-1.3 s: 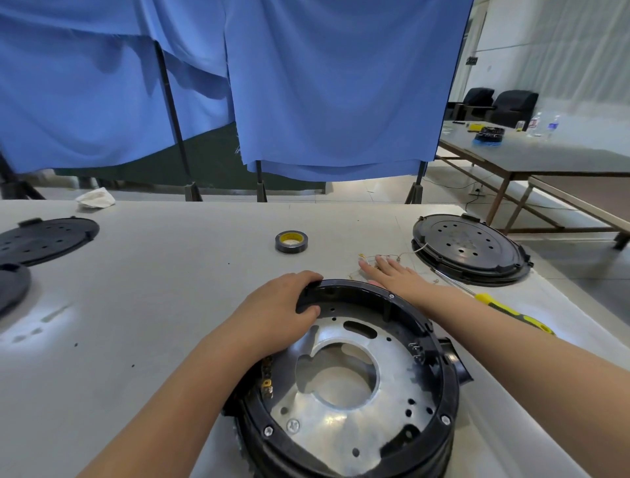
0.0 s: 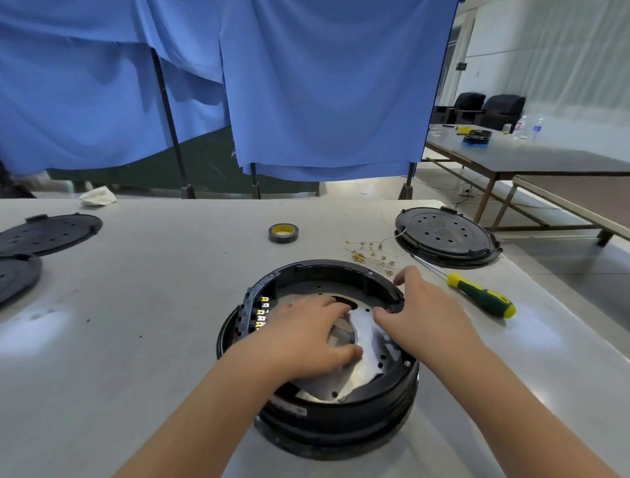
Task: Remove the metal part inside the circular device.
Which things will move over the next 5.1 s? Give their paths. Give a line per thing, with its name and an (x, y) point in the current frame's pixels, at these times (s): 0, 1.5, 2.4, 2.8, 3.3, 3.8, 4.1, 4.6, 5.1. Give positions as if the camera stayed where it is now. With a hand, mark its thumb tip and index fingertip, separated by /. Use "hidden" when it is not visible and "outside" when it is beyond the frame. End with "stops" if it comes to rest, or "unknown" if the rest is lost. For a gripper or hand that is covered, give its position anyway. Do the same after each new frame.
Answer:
black circular device with metal plate: (320, 357) (305, 345) (305, 345) (304, 344) (304, 343) (305, 343) (309, 344) (307, 344) (302, 343)
left hand: (363, 345)/(358, 299) (360, 359)/(344, 298) (359, 357)/(345, 298) (359, 357)/(344, 298) (360, 357)/(344, 298) (358, 356)/(344, 298) (372, 276)/(361, 302) (398, 287)/(388, 301) (401, 284)/(388, 298)
right hand: (375, 304)/(395, 283) (366, 294)/(378, 273) (363, 290)/(378, 280) (383, 291)/(372, 288) (385, 291)/(374, 288) (351, 276)/(387, 295) (394, 263)/(363, 264) (402, 278)/(368, 275) (399, 281)/(381, 307)

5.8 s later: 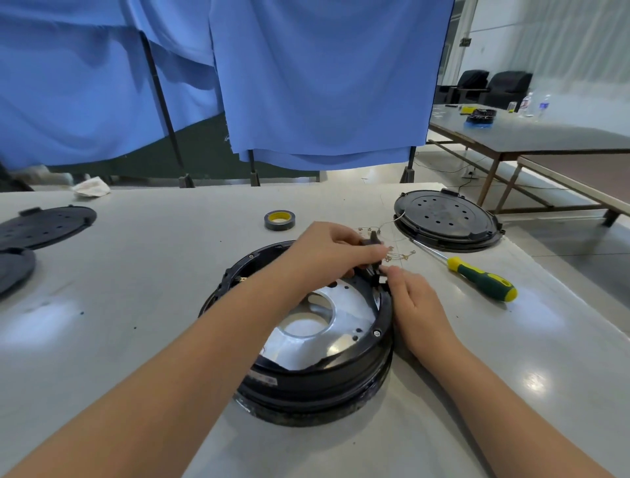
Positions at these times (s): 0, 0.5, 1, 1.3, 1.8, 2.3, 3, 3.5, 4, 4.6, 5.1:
black circular device with metal plate: (298, 332) (296, 332) (303, 331) (305, 332) (319, 347) (349, 354) (381, 372) (369, 372) stops
black micro switch with metal lever: (372, 254) (360, 249) (390, 261) (386, 260) hidden hidden hidden hidden hidden hidden hidden
black micro switch with red button: hidden hidden hidden hidden hidden (271, 312) (271, 312) (293, 317) stops
left hand: (389, 245)/(377, 252) (372, 242)/(362, 257) (271, 255)/(277, 241) (247, 266)/(271, 242) (264, 275)/(271, 249) (264, 273)/(288, 265) (288, 296)/(309, 289) (289, 315)/(302, 290) (287, 322)/(302, 290) (285, 322)/(301, 290) (280, 317)/(293, 303)
right hand: (391, 264)/(369, 279) (360, 265)/(362, 244) (391, 264)/(393, 259) (388, 260)/(392, 246) (337, 284)/(327, 282) (359, 301)/(352, 299) (302, 313)/(306, 333) (301, 311)/(304, 327) (280, 305)/(314, 312) (282, 306)/(316, 316) (298, 312)/(322, 314)

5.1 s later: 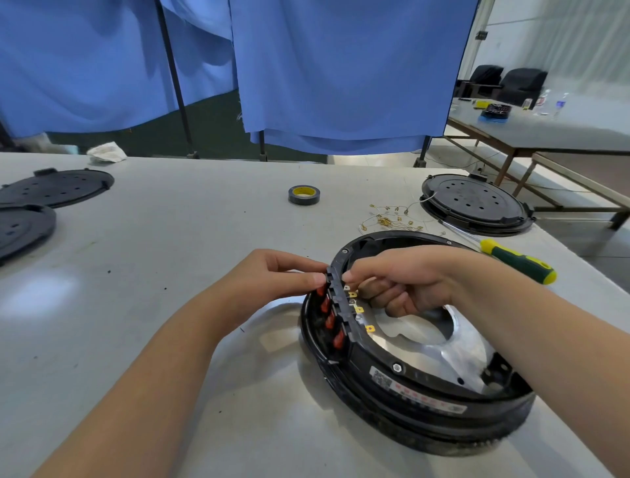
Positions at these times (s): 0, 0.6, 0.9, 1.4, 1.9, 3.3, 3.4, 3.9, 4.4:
black circular device with metal plate: (417, 341) (417, 341) (416, 340) (416, 341) (424, 340) (399, 326) (403, 328) (395, 334) (398, 335)
black micro switch with red button: (330, 283) (328, 282) (321, 283) (319, 233) (336, 231) hidden hidden hidden hidden
left hand: (326, 281)/(336, 270) (322, 291)/(328, 276) (316, 294)/(320, 284) (319, 239)/(312, 233) (332, 242)/(332, 234) (317, 267)/(335, 244) (321, 265)/(336, 244) (303, 252)/(334, 243) (304, 253)/(334, 244)
right hand: (340, 280)/(369, 280) (344, 287)/(368, 286) (338, 285)/(359, 288) (340, 247)/(363, 248) (322, 246)/(315, 213) (445, 201)/(438, 199) (394, 212)/(389, 212) (320, 276)/(333, 305) (320, 286)/(332, 298)

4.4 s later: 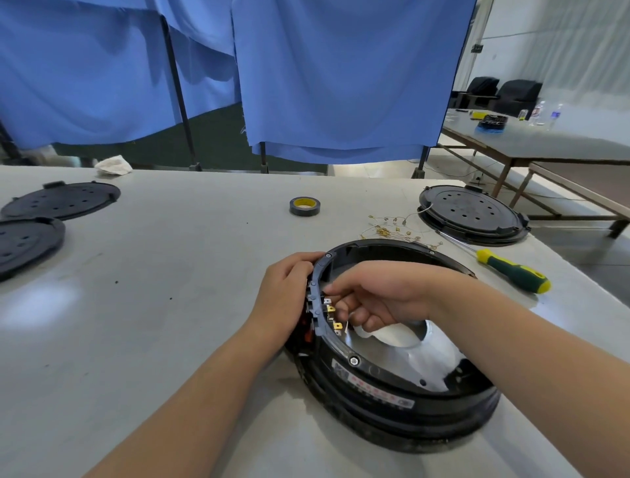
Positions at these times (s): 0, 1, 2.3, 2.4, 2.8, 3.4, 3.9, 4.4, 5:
black micro switch with red button: (317, 302) (316, 302) (307, 301) (307, 301) (308, 299) (307, 300) (306, 299) (304, 300) (301, 301)
left hand: (305, 264)/(333, 255) (306, 262)/(333, 254) (312, 267)/(336, 260) (311, 279)/(334, 261) (306, 298)/(335, 265) (304, 298)/(337, 265) (304, 298)/(345, 265) (302, 295)/(345, 264) (300, 294)/(342, 266)
right hand: (321, 296)/(332, 307) (322, 298)/(342, 297) (318, 284)/(328, 308) (310, 274)/(323, 308) (298, 281)/(340, 296) (297, 282)/(337, 303) (302, 283)/(322, 302) (300, 282)/(319, 302) (300, 282)/(333, 301)

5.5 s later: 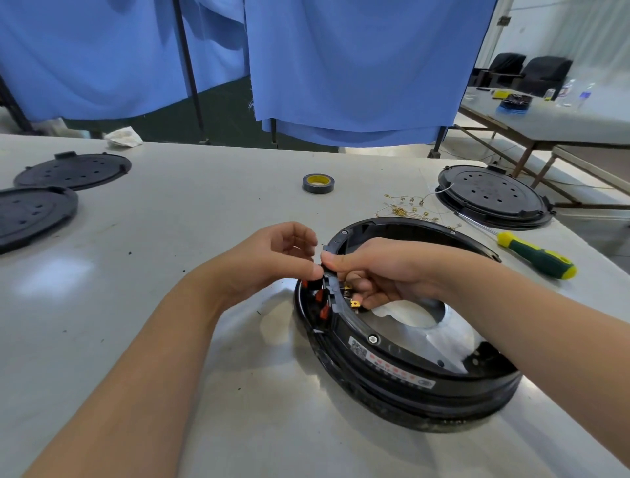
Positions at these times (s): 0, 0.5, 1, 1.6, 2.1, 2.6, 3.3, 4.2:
black circular device with metal plate: (408, 323) (408, 323) (409, 324) (416, 321) (411, 317) (412, 318) (427, 316) (422, 316)
black micro switch with red button: (316, 276) (313, 273) (313, 219) (449, 210) (495, 262) hidden hidden hidden
black micro switch with red button: (325, 295) (325, 295) (325, 295) hidden hidden hidden hidden (341, 294)
left hand: (317, 279)/(322, 250) (304, 283)/(306, 270) (309, 219)/(302, 214) (352, 267)/(368, 225) (332, 258)/(363, 224) (332, 259)/(364, 226) (351, 261)/(386, 238) (342, 275)/(361, 229)
right hand: (316, 257)/(352, 288) (313, 256)/(353, 291) (325, 224)/(336, 235) (450, 205)/(443, 194) (487, 254)/(491, 252) (487, 247)/(486, 237) (411, 284)/(396, 286) (342, 282)/(386, 296)

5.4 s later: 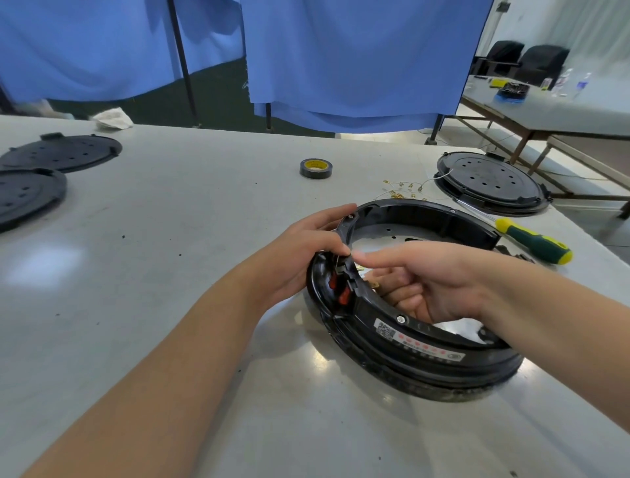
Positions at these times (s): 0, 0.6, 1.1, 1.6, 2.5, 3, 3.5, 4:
black micro switch with red button: (339, 275) (339, 275) (338, 274) (336, 272) (334, 272) (331, 267) (320, 253) (396, 210)
left hand: (343, 253)/(363, 208) (346, 255)/(365, 211) (348, 254)/(365, 213) (346, 254)/(365, 211) (345, 253)/(366, 212) (335, 276)/(329, 251) (316, 263)/(314, 252) (375, 236)/(378, 208)
right hand: (349, 264)/(373, 272) (352, 272)/(371, 277) (351, 270)/(353, 284) (347, 262)/(368, 270) (354, 265)/(359, 275) (349, 264)/(354, 277) (346, 248)/(345, 262) (400, 214)/(397, 211)

